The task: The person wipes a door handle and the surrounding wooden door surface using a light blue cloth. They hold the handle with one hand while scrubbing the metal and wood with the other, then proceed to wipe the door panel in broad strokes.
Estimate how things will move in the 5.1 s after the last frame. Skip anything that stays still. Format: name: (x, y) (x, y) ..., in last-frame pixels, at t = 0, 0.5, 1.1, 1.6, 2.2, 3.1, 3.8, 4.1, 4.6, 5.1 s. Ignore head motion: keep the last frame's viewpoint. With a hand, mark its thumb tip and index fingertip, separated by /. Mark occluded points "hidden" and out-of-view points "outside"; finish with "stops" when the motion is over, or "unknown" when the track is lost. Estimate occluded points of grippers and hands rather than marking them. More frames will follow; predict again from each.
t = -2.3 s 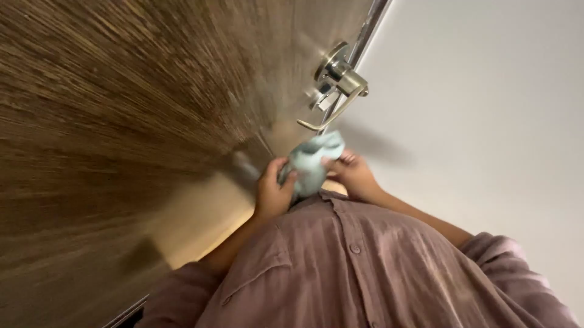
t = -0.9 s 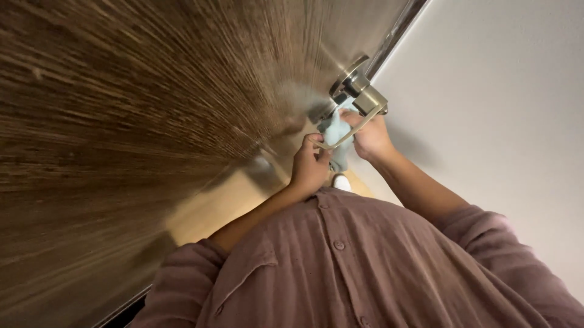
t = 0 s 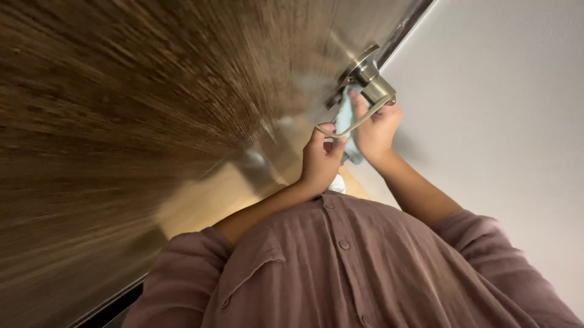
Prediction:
light blue cloth: (347, 123) (349, 123) (350, 123) (353, 120) (345, 126) (321, 136) (330, 129) (332, 139) (345, 149) (343, 138)
left hand: (343, 139)/(334, 131) (344, 136)/(337, 128) (342, 138)/(335, 132) (348, 139)/(345, 131) (340, 141)/(333, 132) (309, 150)/(302, 143) (318, 149)/(310, 141) (321, 163)/(313, 152) (335, 171)/(329, 162) (336, 160)/(329, 150)
right hand: (356, 92)/(359, 95) (356, 87)/(359, 93) (360, 92)/(367, 96) (360, 91)/(360, 90) (363, 100)/(363, 102) (336, 113)/(328, 112) (349, 102)/(341, 100) (347, 124)/(343, 112) (357, 138)/(355, 121) (351, 108)/(339, 95)

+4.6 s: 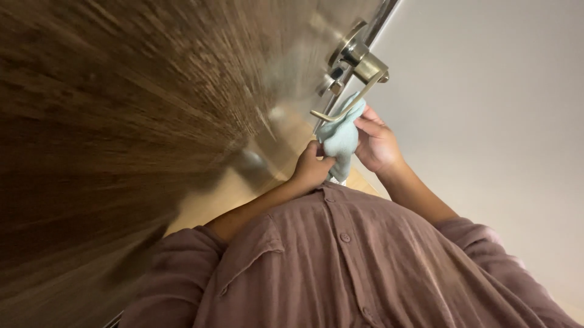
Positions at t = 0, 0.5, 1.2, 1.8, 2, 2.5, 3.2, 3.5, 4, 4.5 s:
light blue cloth: (342, 135) (339, 123) (340, 112) (335, 113) (325, 112) (326, 112) (330, 107) (336, 111) (340, 127) (355, 128)
left hand: (334, 158)/(327, 150) (334, 146)/(326, 138) (331, 141)/(324, 133) (334, 141)/(327, 134) (333, 142)/(326, 137) (333, 144)/(328, 137) (334, 139)/(327, 134) (333, 142)/(327, 135) (331, 147)/(327, 137) (341, 146)/(338, 138)
right hand: (354, 122)/(349, 105) (345, 91)/(332, 79) (363, 82)/(368, 78) (347, 82)/(342, 87) (331, 96)/(327, 96) (329, 100)/(327, 105) (343, 89)/(339, 81) (351, 97)/(349, 88) (349, 112)/(343, 102) (374, 114)/(365, 96)

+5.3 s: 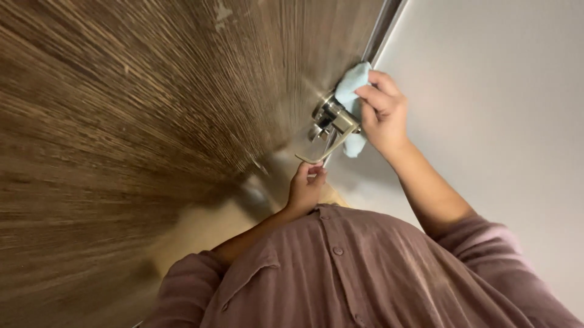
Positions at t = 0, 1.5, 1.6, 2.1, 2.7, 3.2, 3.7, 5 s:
light blue cloth: (352, 96) (346, 94) (334, 96) (359, 164) (362, 152) (359, 154) (348, 174) (357, 87)
left hand: (323, 171)/(319, 165) (317, 171)/(315, 167) (319, 171)/(317, 167) (322, 172)/(320, 166) (351, 176)/(335, 156) (334, 151)/(332, 149) (337, 154)/(331, 154) (324, 158)/(322, 149)
right hand: (362, 96)/(349, 91) (360, 95)/(337, 94) (344, 101)/(323, 109) (350, 133)/(346, 129) (393, 139)/(377, 142) (372, 155)/(369, 147) (349, 180)/(352, 173) (350, 91)/(349, 87)

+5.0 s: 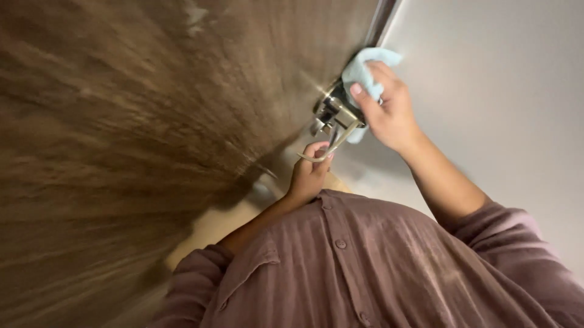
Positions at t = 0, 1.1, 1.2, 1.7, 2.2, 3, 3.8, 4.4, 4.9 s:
light blue cloth: (362, 80) (341, 92) (342, 93) (360, 91) (355, 92) (358, 94) (383, 101) (399, 101) (332, 111)
left hand: (329, 154)/(327, 144) (342, 162)/(341, 153) (345, 162)/(344, 153) (330, 164)/(331, 155) (337, 165)/(335, 153) (343, 171)/(341, 160) (348, 163)/(336, 146) (351, 152)/(343, 146) (335, 148)/(325, 139)
right hand: (354, 85)/(353, 80) (336, 108)/(335, 96) (339, 106)/(334, 96) (371, 93)/(357, 85) (371, 111)/(350, 81) (364, 90)/(353, 83) (402, 92)/(389, 80) (449, 86)/(417, 69) (325, 130)/(326, 104)

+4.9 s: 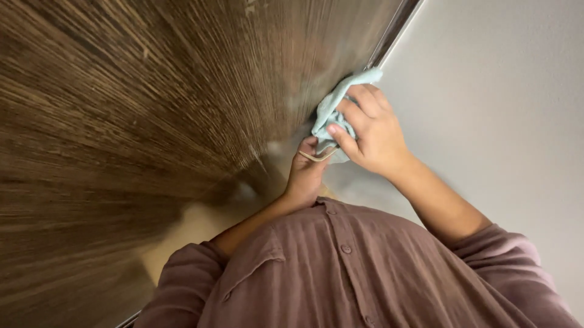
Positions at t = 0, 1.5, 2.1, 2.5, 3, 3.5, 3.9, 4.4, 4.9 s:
left hand: (334, 148)/(325, 139) (348, 157)/(318, 129) (351, 156)/(329, 130) (351, 160)/(327, 133) (349, 162)/(325, 132) (350, 162)/(325, 129) (356, 156)/(328, 127) (352, 160)/(324, 130) (350, 158)/(321, 126)
right hand: (329, 128)/(332, 103) (338, 111)/(335, 107) (334, 101)/(340, 102) (340, 92)/(355, 95) (323, 103)/(339, 106) (323, 105)/(337, 112) (345, 93)/(353, 97) (324, 109)/(337, 117) (328, 103)/(338, 112)

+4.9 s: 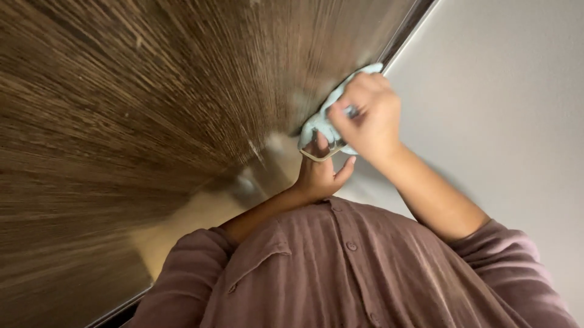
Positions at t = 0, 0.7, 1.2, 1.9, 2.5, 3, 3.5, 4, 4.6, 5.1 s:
light blue cloth: (328, 113) (329, 114) (326, 112) (335, 125) (339, 126) (340, 133) (314, 149) (326, 169) (318, 149) (317, 150)
left hand: (352, 158)/(324, 124) (351, 156)/(323, 126) (350, 157)/(327, 125) (350, 156)/(327, 128) (351, 159)/(329, 128) (347, 163)/(324, 132) (321, 179)/(304, 152) (310, 178)/(321, 162) (310, 163)/(325, 145) (310, 170)/(323, 145)
right hand: (332, 101)/(342, 110) (330, 101)/(342, 111) (325, 107)/(336, 115) (368, 89)/(362, 92) (355, 98)/(354, 88) (367, 107)/(359, 96) (347, 125)/(335, 126) (350, 150)/(344, 150) (331, 137)/(341, 134) (334, 133)/(339, 133)

